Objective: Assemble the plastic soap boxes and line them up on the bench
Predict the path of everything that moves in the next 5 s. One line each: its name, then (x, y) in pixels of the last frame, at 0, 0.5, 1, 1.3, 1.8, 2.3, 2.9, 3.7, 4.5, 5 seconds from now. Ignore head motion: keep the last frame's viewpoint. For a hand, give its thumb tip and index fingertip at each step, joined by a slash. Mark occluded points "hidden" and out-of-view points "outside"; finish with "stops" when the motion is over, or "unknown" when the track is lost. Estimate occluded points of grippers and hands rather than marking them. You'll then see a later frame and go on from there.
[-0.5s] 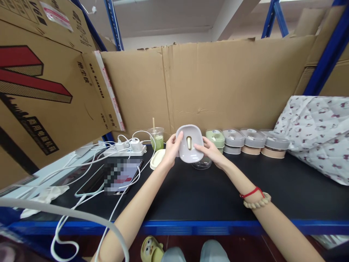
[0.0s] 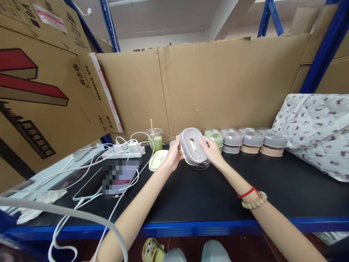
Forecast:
lilac slotted soap box shell: (193, 146) (193, 145) (182, 145) (178, 144) (176, 143) (185, 147) (189, 146) (188, 145) (187, 142) (185, 145)
clear soap box lid: (201, 164) (201, 164) (201, 164) (196, 156) (197, 152) (189, 148) (190, 149) (189, 143) (186, 144) (189, 140)
left hand: (179, 135)/(188, 140) (191, 142)/(188, 140) (177, 137)/(178, 138) (176, 142)/(175, 138) (167, 138)/(171, 137) (180, 138)/(185, 141) (192, 140)/(184, 137) (178, 134)/(184, 138) (167, 135)/(183, 138) (172, 133)/(188, 135)
right hand: (197, 138)/(193, 137) (195, 137)/(193, 135) (196, 141)/(193, 140) (189, 161)/(194, 150) (191, 154)/(194, 146) (184, 154)/(185, 140) (190, 144)/(193, 134) (193, 140)/(191, 139) (185, 161)/(189, 131) (185, 155)/(193, 132)

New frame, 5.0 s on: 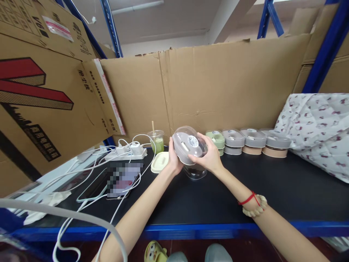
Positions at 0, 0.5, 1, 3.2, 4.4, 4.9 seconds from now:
lilac slotted soap box shell: (186, 146) (186, 146) (193, 142) (196, 150) stops
lilac slotted soap box shell: hidden hidden (176, 148) (193, 141) (194, 141) (192, 147)
cream soap box base: (160, 162) (160, 162) (160, 162) hidden (191, 143) (190, 149)
left hand: (173, 135)/(189, 136) (184, 137)/(191, 139) (177, 138)/(184, 141) unknown
right hand: (186, 156)/(194, 133) (185, 154)/(192, 135) (203, 141)/(200, 144) (204, 151)/(196, 144) (191, 143)/(196, 136) (193, 141)/(193, 141)

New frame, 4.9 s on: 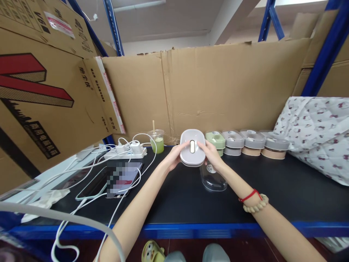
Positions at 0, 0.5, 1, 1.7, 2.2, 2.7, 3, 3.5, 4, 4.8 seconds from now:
lilac slotted soap box shell: (197, 151) (197, 151) (197, 151) (197, 151) (197, 151) (197, 151) (196, 149) (197, 158) (194, 165) (195, 167)
clear soap box lid: hidden (198, 145) (198, 145) (198, 145) (198, 145) (198, 145) (196, 146) (197, 154) (193, 159) (214, 161)
lilac slotted soap box shell: (193, 147) (178, 146) (191, 157) (191, 156) (190, 154) (184, 153) (181, 152) (180, 148) stops
clear soap box lid: (213, 178) (211, 179) (195, 153) (191, 153) (190, 151) (184, 149) (181, 148) (179, 145) stops
left hand: (191, 141)/(193, 145) (174, 140)/(177, 141) (177, 141)/(189, 144) (188, 143)/(193, 147) (186, 143)/(188, 147) unknown
right hand: (194, 142)/(193, 141) (195, 178)/(203, 159) (190, 150)/(194, 138) (188, 149)/(192, 139) (190, 146)/(190, 146) (188, 160)/(185, 153) (197, 160)/(194, 146) (190, 158)/(196, 153) (191, 172)/(188, 153) (213, 171)/(209, 158)

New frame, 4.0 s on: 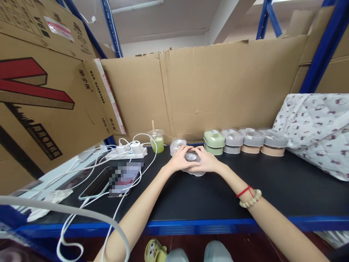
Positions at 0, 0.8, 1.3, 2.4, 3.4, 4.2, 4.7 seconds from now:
lilac slotted soap box shell: (194, 163) (194, 166) (192, 145) (185, 145) (169, 167) stops
cream soap box base: hidden hidden hidden (191, 146) (196, 158) (210, 161) (200, 166)
clear soap box lid: (193, 158) (213, 159) (220, 165) (220, 165) (220, 165) (220, 165) (229, 163)
left hand: (196, 165)/(195, 149) (196, 179)/(191, 156) (194, 152)/(186, 143) (183, 136)/(184, 140) (194, 158)/(189, 149) (203, 167)/(214, 161) (209, 176)/(211, 173)
right hand: (191, 170)/(188, 152) (212, 169)/(208, 157) (199, 161)/(198, 154) (189, 147)/(189, 146) (196, 145)/(195, 149) (215, 173)/(204, 159) (227, 172)/(214, 159)

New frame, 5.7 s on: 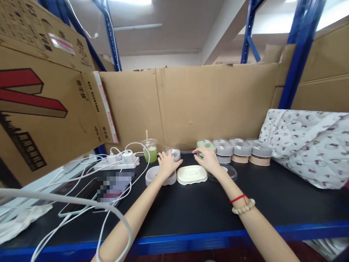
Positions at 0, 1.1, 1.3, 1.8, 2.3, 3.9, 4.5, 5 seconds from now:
lilac slotted soap box shell: (174, 155) (191, 153) (188, 152) (180, 159) (183, 163) (161, 174) (163, 174) (160, 173)
cream soap box base: hidden (187, 151) (182, 151) hidden hidden (153, 150) (160, 152) (185, 155)
clear soap box lid: (174, 152) (194, 153) (192, 152) (193, 149) (222, 170) stops
left hand: (180, 160)/(171, 151) (193, 156)/(183, 140) (191, 153)/(181, 144) (169, 145)/(178, 145) (171, 150)/(183, 149) (130, 140)/(150, 132) (139, 137)/(157, 135) unknown
right hand: (196, 155)/(191, 154) (192, 149)/(197, 148) (189, 150)/(191, 143) (188, 149)/(192, 141) (223, 177)/(210, 164) (161, 180)/(159, 173) (165, 162)/(161, 160) (183, 165)/(181, 145)

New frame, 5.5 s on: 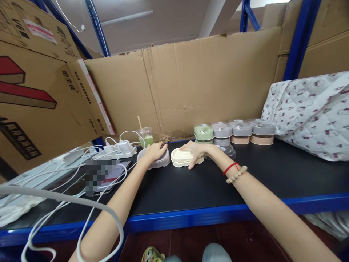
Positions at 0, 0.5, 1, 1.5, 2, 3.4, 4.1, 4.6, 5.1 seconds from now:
green slotted soap box shell: (203, 132) (202, 134) (200, 133) (192, 125) (173, 136) (182, 127) (168, 141) (154, 151) (150, 154)
cream soap box base: hidden hidden hidden hidden (171, 141) (167, 135) (136, 132) (139, 132) (147, 132)
clear soap box lid: (203, 129) (202, 129) (200, 129) (193, 121) (174, 131) (219, 150) stops
left hand: (168, 145)/(164, 148) (172, 143)/(170, 145) (180, 150)/(181, 147) (182, 136)/(179, 136) (170, 129)/(179, 132) (163, 125)/(174, 128) (122, 129)/(136, 123) (122, 127)/(140, 121) (136, 125)/(148, 125)
right hand: (188, 168)/(178, 149) (198, 141)/(196, 128) (197, 138)/(199, 129) (190, 126)/(193, 119) (175, 133)/(178, 132) (184, 126)/(177, 128) (167, 153)/(166, 145) (162, 157)/(156, 158) (164, 149)/(161, 142)

